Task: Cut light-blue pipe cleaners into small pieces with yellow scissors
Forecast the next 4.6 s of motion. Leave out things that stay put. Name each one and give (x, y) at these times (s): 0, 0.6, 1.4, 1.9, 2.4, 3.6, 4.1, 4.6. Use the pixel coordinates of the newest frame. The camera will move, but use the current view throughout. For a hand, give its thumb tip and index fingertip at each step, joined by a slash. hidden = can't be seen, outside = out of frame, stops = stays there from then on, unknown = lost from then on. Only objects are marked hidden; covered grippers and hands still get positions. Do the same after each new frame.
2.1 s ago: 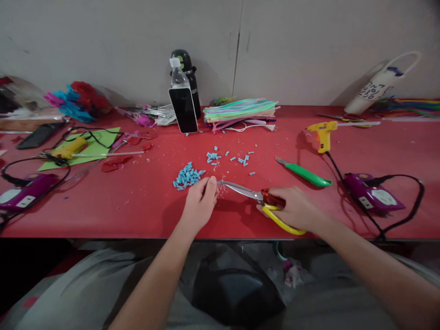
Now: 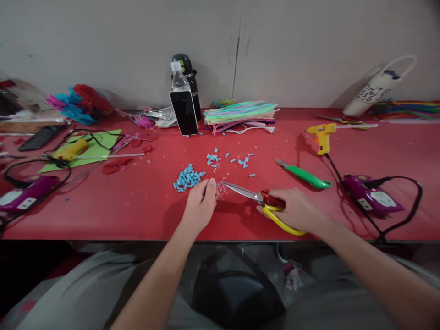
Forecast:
yellow and red handled scissors: (263, 199) (262, 199) (263, 200) (263, 199) (264, 200) (268, 196) (269, 198) (275, 203)
short light-blue pipe cleaner piece: (218, 184) (219, 185) (219, 185) (220, 186) (220, 186) (207, 190) hidden hidden
left hand: (215, 180)/(212, 197) (216, 181)/(212, 197) (217, 180)/(212, 198) (217, 180)/(213, 198) (217, 180)/(213, 197) (204, 188)/(198, 199) (187, 174)/(185, 183) (186, 182)/(188, 177)
right hand: (263, 208)/(278, 208) (264, 207)/(277, 210) (267, 210)/(277, 210) (265, 208)/(276, 210) (264, 210)/(278, 210) (274, 203)/(279, 202) (272, 201)/(281, 196) (257, 193)/(267, 145)

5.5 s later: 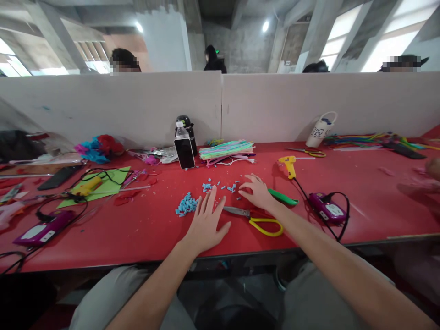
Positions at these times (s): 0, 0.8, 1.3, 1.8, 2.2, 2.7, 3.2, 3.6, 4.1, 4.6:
short light-blue pipe cleaner piece: hidden hidden hidden hidden hidden hidden hidden (211, 197) (199, 194) (205, 200)
left hand: (226, 223)/(227, 199) (226, 222)/(229, 205) (225, 213)/(228, 206) (225, 214)/(228, 211) (223, 212)/(226, 209) (226, 213)/(230, 208) (221, 208)/(222, 210) (207, 198)/(208, 200) (194, 195)/(194, 199) (200, 201)/(200, 205)
right hand: (240, 192)/(240, 190) (237, 191)/(235, 194) (233, 208)/(232, 210) (234, 209)/(231, 211) (234, 207)/(234, 211) (234, 207)/(234, 211) (240, 204)/(243, 204) (266, 226)/(264, 217) (267, 217)/(266, 212) (251, 224)/(256, 211)

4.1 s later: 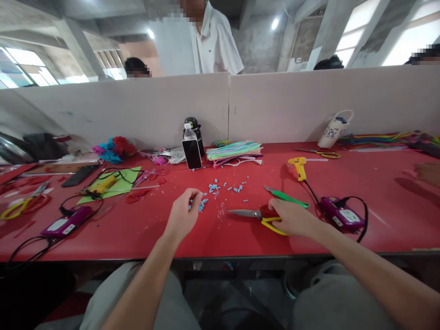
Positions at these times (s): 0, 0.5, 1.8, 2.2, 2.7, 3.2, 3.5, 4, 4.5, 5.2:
short light-blue pipe cleaner piece: (205, 194) (211, 200) (216, 201) stops
left hand: (200, 195)/(200, 199) (206, 201)/(206, 205) (212, 203)/(212, 207) stops
right hand: (275, 220)/(273, 215) (257, 226)/(262, 213) (256, 228)/(263, 219) (257, 227)/(264, 220) (258, 225)/(264, 219) (257, 227)/(265, 222) stops

